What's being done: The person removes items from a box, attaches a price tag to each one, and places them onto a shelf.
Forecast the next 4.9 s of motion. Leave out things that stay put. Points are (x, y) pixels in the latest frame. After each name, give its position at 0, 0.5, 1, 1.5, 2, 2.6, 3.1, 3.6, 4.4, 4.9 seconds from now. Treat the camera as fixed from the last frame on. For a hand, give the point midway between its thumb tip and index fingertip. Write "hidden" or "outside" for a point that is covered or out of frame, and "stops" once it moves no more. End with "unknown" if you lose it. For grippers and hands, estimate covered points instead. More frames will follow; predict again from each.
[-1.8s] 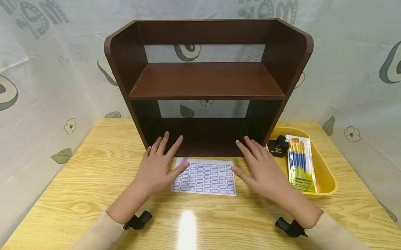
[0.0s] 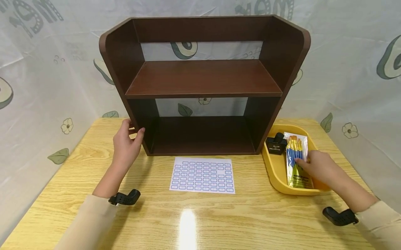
pack of artist paintbrushes: (298, 160) (296, 161) (295, 161) (297, 161) (300, 158) (307, 148) (290, 158) (271, 171) (240, 182) (231, 185)
left hand: (144, 125) (144, 125) (144, 125) (145, 126) (145, 126) (145, 126) (145, 126) (145, 126) (162, 141) (194, 166)
right hand: (305, 165) (304, 165) (303, 166) (303, 163) (306, 158) (309, 147) (294, 157) (275, 168) (243, 180) (235, 182)

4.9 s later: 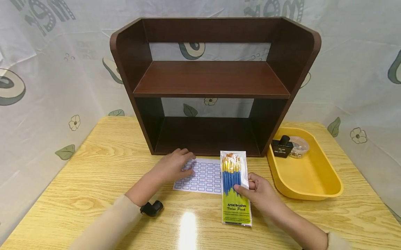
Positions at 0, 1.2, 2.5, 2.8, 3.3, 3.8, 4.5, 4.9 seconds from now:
pack of artist paintbrushes: (236, 187) (230, 191) (228, 196) stops
sheet of price labels: (206, 176) (198, 179) (179, 168) (179, 163) (207, 171) (224, 167) (229, 157) (213, 154)
left hand: (198, 167) (191, 175) (171, 159) (173, 157) (196, 165) (205, 160) (209, 153) (208, 150)
right hand: (239, 184) (233, 188) (239, 192) (244, 191) (242, 165) (254, 157) (260, 148) (253, 148)

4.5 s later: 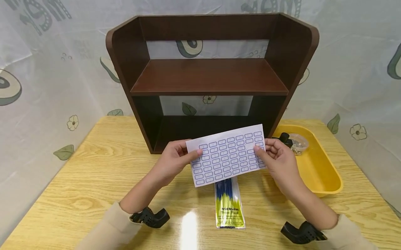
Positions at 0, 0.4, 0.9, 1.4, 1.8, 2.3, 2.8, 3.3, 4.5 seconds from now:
sheet of price labels: (227, 155) (211, 152) (221, 159) (218, 161) (218, 163) (216, 164) (208, 163) (197, 153) (180, 195)
small blue-bordered price sticker: hidden hidden (216, 153) (218, 155) (219, 153) (218, 154) (218, 157) (223, 156) (230, 173)
left hand: (207, 152) (206, 148) (218, 158) (222, 159) (222, 158) (219, 157) (213, 156) (188, 139) (174, 168)
right hand: (259, 146) (251, 146) (229, 157) (227, 157) (228, 157) (227, 157) (224, 159) (231, 161) (238, 175)

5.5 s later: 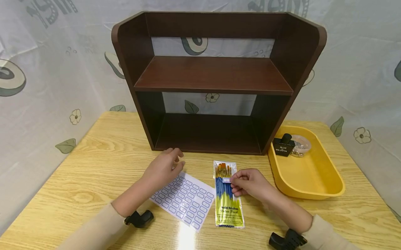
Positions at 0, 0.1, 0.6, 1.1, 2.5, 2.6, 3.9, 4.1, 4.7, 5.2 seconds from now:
pack of artist paintbrushes: (228, 193) (228, 193) (228, 193) (228, 193) (228, 193) (228, 193) (228, 193) (228, 193) (228, 193) (225, 183)
small blue-bordered price sticker: (227, 180) (227, 180) (226, 181) (226, 180) (227, 181) (227, 181) (226, 181) (226, 181) (227, 182) (224, 172)
left hand: (187, 162) (194, 164) (215, 177) (218, 181) (220, 182) (220, 182) (219, 183) (219, 183) (220, 182) (218, 172)
right hand: (234, 182) (234, 182) (233, 183) (233, 183) (234, 184) (234, 183) (231, 182) (233, 181) (235, 179) (238, 175)

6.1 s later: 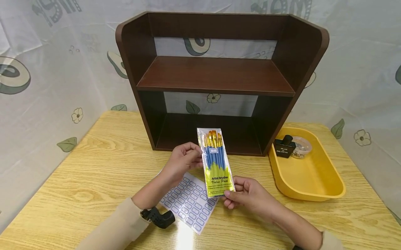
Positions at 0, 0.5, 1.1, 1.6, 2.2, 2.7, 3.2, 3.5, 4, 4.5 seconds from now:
pack of artist paintbrushes: (216, 162) (215, 159) (217, 146) (221, 124) (231, 91) (226, 73) (222, 64) (220, 66) (221, 72) (224, 72)
small blue-bordered price sticker: (214, 151) (213, 148) (215, 137) (220, 113) (230, 78) (225, 62) (221, 53) (220, 56) (221, 64) (223, 65)
left hand: (204, 153) (203, 151) (169, 127) (145, 112) (151, 116) stops
right hand: (226, 191) (227, 191) (230, 182) (233, 162) (239, 127) (233, 103) (228, 87) (226, 83) (227, 83) (232, 86)

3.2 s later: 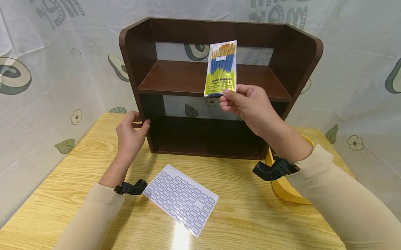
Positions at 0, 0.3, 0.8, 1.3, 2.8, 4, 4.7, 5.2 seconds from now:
pack of artist paintbrushes: (221, 69) (220, 71) (220, 76) stops
small blue-bordered price sticker: (221, 58) (219, 61) (220, 69) stops
right hand: (227, 91) (225, 88) (226, 88) (231, 90) (286, 133) (283, 148) (286, 151) (292, 146)

